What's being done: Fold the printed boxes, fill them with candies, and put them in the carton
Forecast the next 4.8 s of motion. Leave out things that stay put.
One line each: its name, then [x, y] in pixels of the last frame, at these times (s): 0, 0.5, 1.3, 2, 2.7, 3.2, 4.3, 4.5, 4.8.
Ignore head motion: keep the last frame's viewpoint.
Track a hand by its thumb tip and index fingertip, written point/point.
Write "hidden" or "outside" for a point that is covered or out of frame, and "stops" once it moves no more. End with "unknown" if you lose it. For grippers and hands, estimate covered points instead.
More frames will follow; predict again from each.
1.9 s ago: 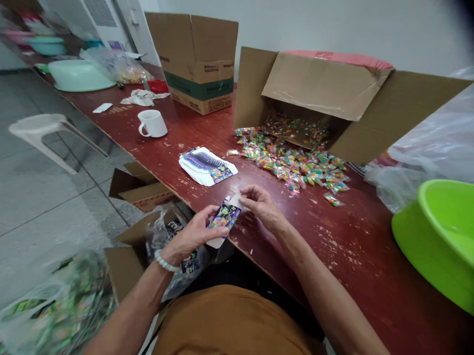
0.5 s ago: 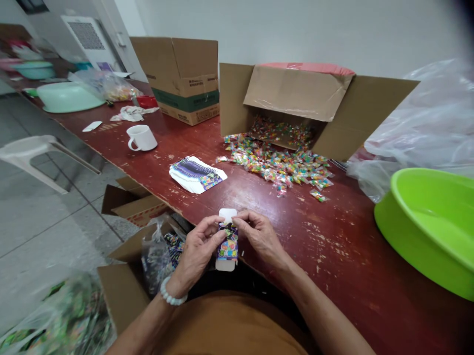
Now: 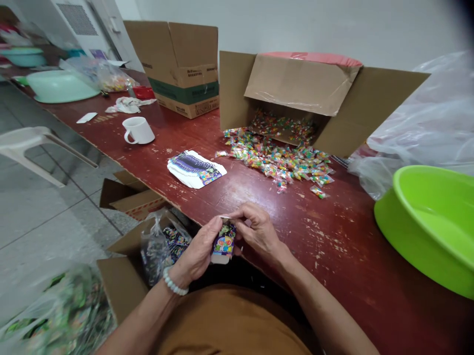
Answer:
purple printed candy box: [224, 241] [222, 238] [224, 270] [210, 242] [221, 246] [220, 248] [160, 231] hidden hidden
purple printed candy box: hidden hidden hidden hidden hidden hidden [209, 174] [210, 174] [207, 190]
small colorful candy packet: [281, 185] [281, 185] [282, 183] [227, 234] hidden hidden hidden hidden hidden
left hand: [225, 217]/[229, 218] [220, 211]/[238, 233] [227, 257]/[228, 254] [212, 253]/[209, 246] [221, 223]/[233, 235] [221, 217]/[235, 223] [166, 225]/[162, 219] [165, 219]/[160, 209] [178, 199]/[177, 188]
right hand: [231, 220]/[228, 223] [226, 217]/[229, 219] [278, 185]/[280, 182] [236, 230]/[231, 235] [228, 230]/[227, 219] [228, 226]/[222, 228] [210, 177]/[222, 171] [211, 176]/[222, 170] [220, 176]/[223, 179]

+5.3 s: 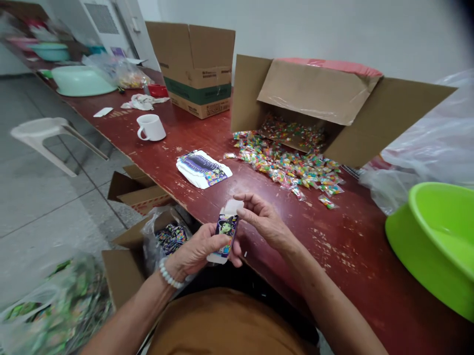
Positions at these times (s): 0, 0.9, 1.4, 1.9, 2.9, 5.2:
purple printed candy box: [225, 234] [230, 229] [226, 243] [225, 239] [217, 272] [209, 247]
left hand: [232, 238]/[239, 243] [229, 227]/[224, 208] [229, 223]/[223, 214] [223, 210]/[241, 217] [227, 258]/[224, 250] [210, 222]/[221, 219]
right hand: [237, 210]/[236, 201] [235, 216]/[236, 213] [234, 220]/[234, 221] [229, 217]/[228, 218] [299, 190]/[301, 192] [218, 240]/[213, 232]

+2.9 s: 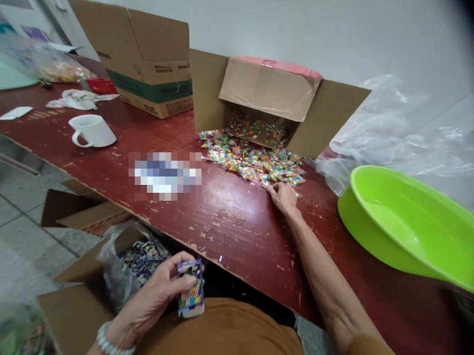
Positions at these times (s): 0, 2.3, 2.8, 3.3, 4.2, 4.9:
purple printed candy box: [191, 288] [179, 263] [129, 252] hidden hidden hidden
purple printed candy box: hidden hidden [185, 179] [181, 208] [198, 259] [198, 266]
left hand: [199, 272]/[196, 263] [176, 236]/[190, 230] [119, 244]/[119, 240] [145, 210]/[151, 201] [212, 253]/[213, 248] [201, 244]/[198, 241]
right hand: [269, 186]/[271, 188] [185, 255]/[179, 247] [188, 180]/[199, 174] [192, 187]/[198, 188] unknown

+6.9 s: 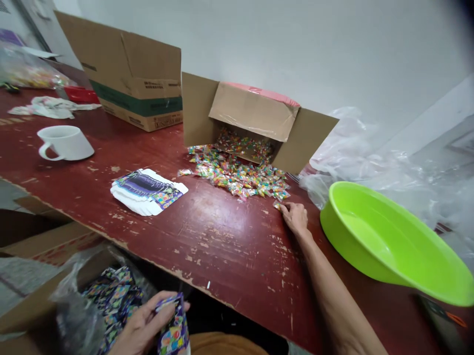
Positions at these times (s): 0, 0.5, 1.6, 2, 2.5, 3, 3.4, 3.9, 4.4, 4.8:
purple printed candy box: [172, 327] hidden [177, 301] [171, 315] [166, 313] hidden hidden hidden hidden hidden
purple printed candy box: hidden hidden hidden hidden hidden hidden hidden [164, 201] [182, 217] [185, 260]
small colorful candy packet: [278, 206] [247, 228] hidden hidden hidden hidden hidden hidden hidden hidden
right hand: [281, 203]/[281, 203] [247, 230]/[250, 230] [189, 273]/[193, 251] [180, 290]/[180, 292] [176, 297]/[175, 294] [193, 289]/[192, 268] [190, 289]/[183, 286] [194, 245]/[194, 236] [196, 199]/[196, 202] [196, 223]/[199, 227]

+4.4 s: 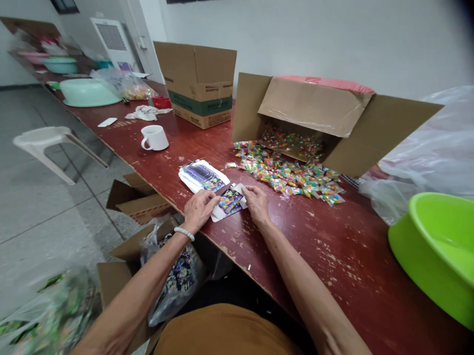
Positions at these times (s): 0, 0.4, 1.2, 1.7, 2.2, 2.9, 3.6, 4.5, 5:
purple printed candy box: [230, 201] [237, 234] [237, 243] [241, 238] [239, 258] [239, 256] [237, 274] [234, 260] [238, 265]
small colorful candy packet: hidden hidden hidden hidden hidden hidden [283, 192] [250, 239] hidden
left hand: [219, 197]/[216, 200] [232, 228]/[246, 236] [247, 248]/[249, 259] [244, 242]/[228, 217] [240, 243]/[241, 236] [237, 226]/[255, 241] [242, 256]/[242, 246] [239, 271]/[245, 252] [242, 237]/[253, 251]
right hand: [242, 187]/[241, 190] [248, 205]/[248, 210] [252, 228]/[242, 221] [248, 226]/[250, 212] [247, 236]/[250, 233] [244, 237]/[242, 236] [271, 205]/[269, 198] [251, 228]/[252, 221] [244, 248]/[242, 235]

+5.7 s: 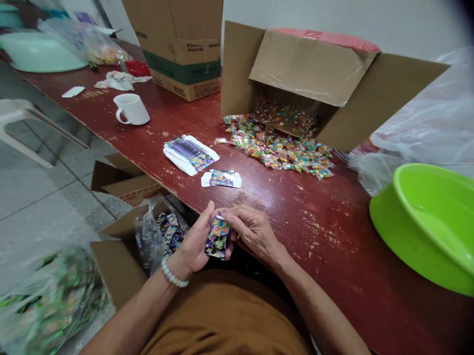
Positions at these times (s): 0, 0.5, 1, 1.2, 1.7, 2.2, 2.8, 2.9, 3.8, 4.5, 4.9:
purple printed candy box: [221, 178] [221, 178] [221, 178] [221, 178] [223, 178] [215, 227] [220, 216] [223, 208] [221, 226] [221, 220] [218, 221]
left hand: [218, 202]/[239, 216] [222, 209]/[233, 213] [140, 200]/[141, 194] [168, 193]/[166, 182] [218, 183]/[212, 170] [225, 235]/[234, 240] [239, 215]/[235, 217] [238, 214]/[232, 210] [226, 207]/[220, 202] [219, 197]/[238, 205] [220, 193]/[234, 198]
right hand: [225, 219]/[221, 222] [221, 227]/[218, 223] [242, 203]/[243, 192] [233, 185]/[236, 173] [227, 181]/[233, 176] [219, 205]/[213, 203] [229, 203]/[228, 208] [232, 201]/[231, 204] [232, 206]/[231, 209] [228, 202]/[232, 207] [224, 213]/[220, 214]

